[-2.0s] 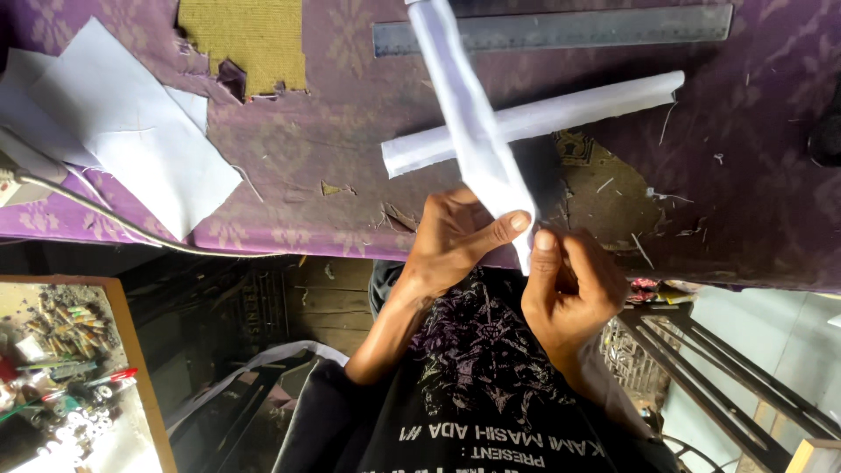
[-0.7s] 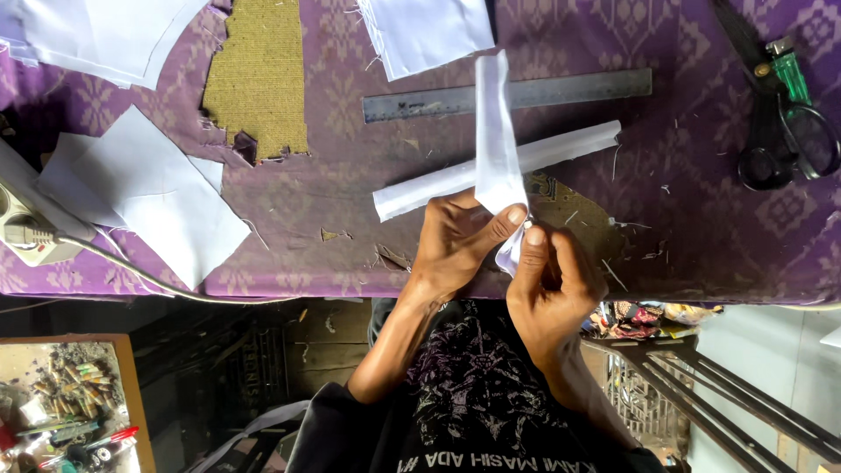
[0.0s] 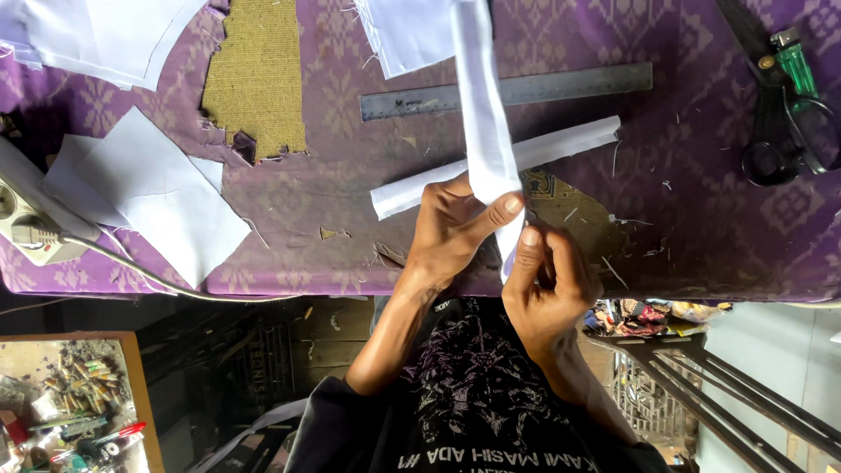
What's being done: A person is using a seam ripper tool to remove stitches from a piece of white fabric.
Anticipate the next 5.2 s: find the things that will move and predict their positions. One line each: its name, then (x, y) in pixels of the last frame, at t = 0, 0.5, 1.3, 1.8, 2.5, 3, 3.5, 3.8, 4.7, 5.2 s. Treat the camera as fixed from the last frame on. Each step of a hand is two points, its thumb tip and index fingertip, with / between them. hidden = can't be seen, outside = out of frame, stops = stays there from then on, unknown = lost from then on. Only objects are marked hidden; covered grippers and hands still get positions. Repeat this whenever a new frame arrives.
white fabric strip: (489, 147) (492, 146) (471, 149) (464, 152) (506, 146) (470, 152) (502, 153) (473, 167) (442, 172) (453, 181)
seam ripper with wooden handle: (528, 223) (528, 219) (514, 221) (533, 202) (552, 173) (523, 189) (553, 192) (536, 195) (515, 225) (527, 232)
left hand: (524, 201)/(519, 204) (519, 212)/(519, 185) (509, 216)/(509, 191) (485, 197)/(478, 165) (475, 191)/(474, 189) (474, 200)/(473, 195) (487, 203)/(486, 192) (488, 191)/(492, 171) (494, 204)/(483, 194) (516, 213)/(496, 198)
right hand: (534, 226)/(522, 235) (530, 225)/(521, 228) (530, 238)/(524, 243) (489, 212)/(495, 197) (505, 181)/(506, 184) (487, 189)/(489, 189) (512, 202)/(520, 196) (517, 211)/(511, 204) (521, 243)/(517, 223) (526, 237)/(526, 216)

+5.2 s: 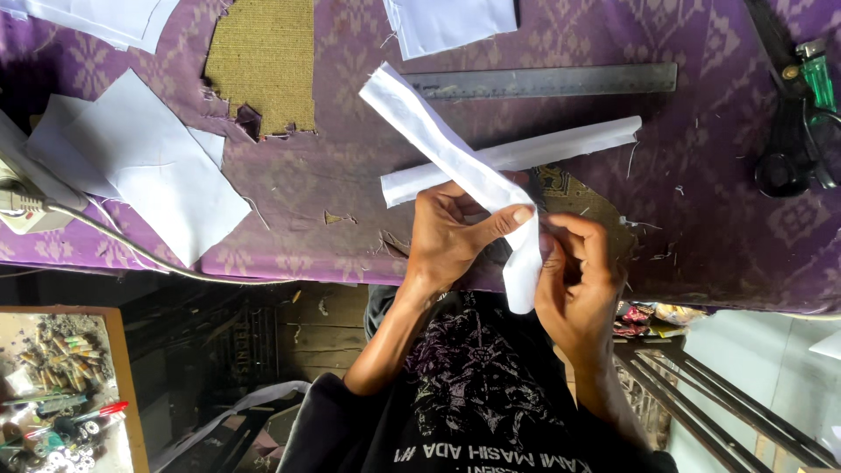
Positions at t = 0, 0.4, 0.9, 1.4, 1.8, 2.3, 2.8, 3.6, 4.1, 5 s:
white fabric strip: (473, 176) (478, 178) (478, 195) (479, 192) (491, 170) (476, 176) (521, 161) (540, 180) (533, 170) (490, 172)
seam ripper with wooden handle: (545, 233) (550, 235) (548, 255) (547, 250) (546, 247) (563, 242) (572, 202) (598, 200) (557, 228) (550, 245)
left hand: (538, 213)/(516, 196) (543, 220)/(526, 203) (531, 233)/(530, 228) (534, 237)/(533, 228) (531, 235)/(528, 188) (510, 212)/(477, 123) (527, 232)/(471, 155) (541, 216)/(535, 212) (531, 208)/(532, 202) (540, 213)/(530, 205)
right hand: (544, 238)/(545, 216) (554, 243)/(553, 223) (550, 260)/(560, 256) (551, 252)/(553, 250) (554, 255)/(556, 247) (554, 265)/(556, 281) (528, 215)/(531, 202) (568, 223)/(569, 201) (563, 246)/(563, 228) (558, 255)/(550, 230)

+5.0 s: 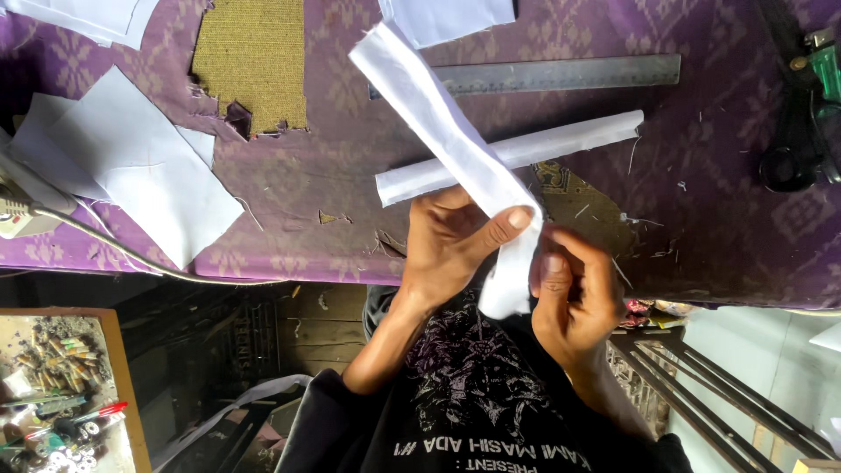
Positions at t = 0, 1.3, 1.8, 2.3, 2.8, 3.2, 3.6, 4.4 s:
white fabric strip: (484, 173) (510, 185) (514, 192) (507, 177) (520, 172) (524, 174) (535, 188) (532, 241)
seam ripper with wooden handle: (547, 247) hidden hidden hidden hidden hidden (559, 227) (559, 216)
left hand: (535, 216)/(526, 207) (552, 237)/(548, 218) (547, 258)/(549, 233) (542, 217)/(539, 207) (553, 219)/(553, 195) (551, 223)/(547, 204) (559, 226)/(560, 212) (550, 265)/(552, 257)
right hand: (555, 258)/(547, 231) (565, 249)/(559, 232) (567, 254)/(568, 238) (558, 253)/(578, 231) (564, 244)/(580, 226) (565, 241)/(588, 224) (570, 241)/(599, 224) (580, 232)/(605, 216)

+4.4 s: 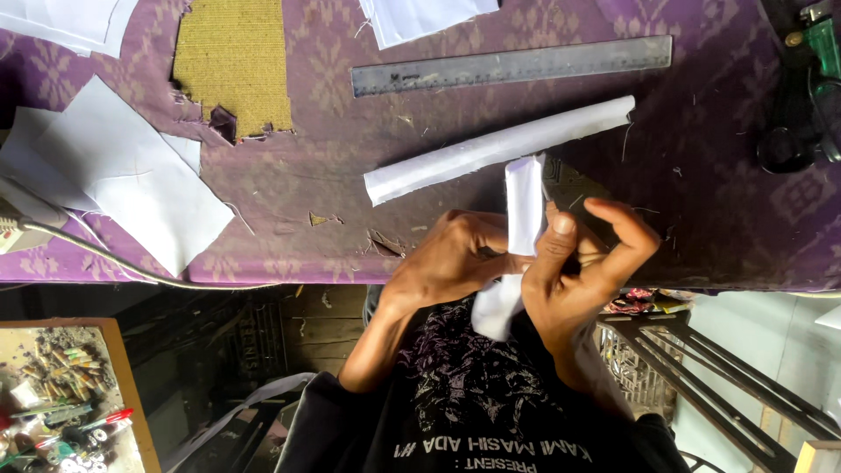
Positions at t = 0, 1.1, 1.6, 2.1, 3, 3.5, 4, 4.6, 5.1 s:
white fabric strip: (524, 234) (495, 207) (496, 189) (458, 151) (442, 150) (440, 146) (237, 117) (243, 138) (243, 138)
white fabric strip: (499, 146) (499, 146) (499, 146) (499, 146) (499, 146) (499, 146) (499, 146) (588, 112) (410, 95)
seam ripper with wooden handle: (551, 208) (579, 139) (554, 146) (560, 165) (623, 163) (548, 174) (550, 128) (629, 136) (540, 204)
left hand: (543, 259)/(545, 250) (511, 238)/(520, 229) (523, 251)/(454, 130) (441, 165)/(470, 146) (420, 163)/(435, 142) (413, 162)/(436, 140) (275, 125)/(193, 112) (481, 171)/(482, 154) (445, 139)/(424, 107)
right hand: (572, 223)/(598, 206) (613, 153)/(585, 148) (521, 163)/(531, 173) (534, 175)/(537, 165) (594, 162)/(572, 174) (524, 184)/(539, 156) (546, 131)/(572, 184) (579, 138)/(587, 109) (499, 206)/(513, 202)

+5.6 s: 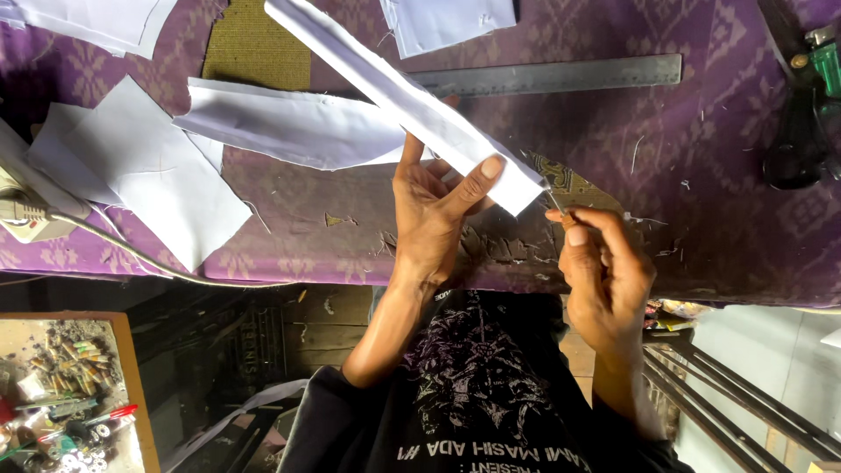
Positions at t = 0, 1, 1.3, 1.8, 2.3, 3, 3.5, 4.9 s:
white fabric strip: (407, 105) (409, 105) (390, 134) (399, 149) (400, 152) (402, 158) (392, 156) (418, 170)
seam ripper with wooden handle: (564, 215) (560, 219) (559, 232) (557, 221) (556, 220) (550, 221) (543, 219) (543, 228)
left hand: (498, 166)/(441, 115) (496, 167)/(443, 116) (501, 170)/(439, 118) (528, 192)/(457, 136) (520, 193)/(454, 132) (514, 192)/(446, 126) (513, 192)/(445, 125) (515, 199)/(461, 137)
right hand: (578, 227)/(553, 211) (573, 235)/(557, 218) (572, 244)/(551, 238) (569, 226)/(556, 192) (567, 238)/(551, 207) (560, 237)/(548, 209) (550, 233)/(540, 206) (552, 240)/(544, 224)

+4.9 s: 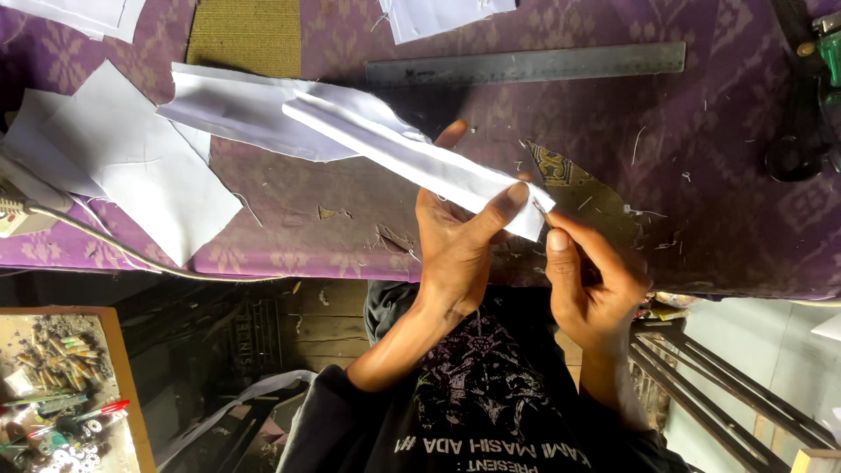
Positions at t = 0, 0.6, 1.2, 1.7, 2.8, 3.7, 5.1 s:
white fabric strip: (418, 160) (421, 160) (417, 163) (418, 162) (388, 182) stops
seam ripper with wooden handle: (547, 221) (553, 229) (557, 228) (555, 227) (568, 228) (582, 224) (555, 226)
left hand: (520, 191)/(462, 125) (526, 197)/(471, 131) (527, 197)/(465, 128) (527, 197)/(465, 128) (536, 204)/(455, 134) (537, 204)/(460, 136) (529, 205)/(447, 136)
right hand: (557, 234)/(548, 216) (565, 244)/(550, 225) (567, 243)/(549, 221) (566, 243)/(547, 220) (581, 246)/(564, 232) (589, 236)/(572, 225) (563, 237)/(552, 224)

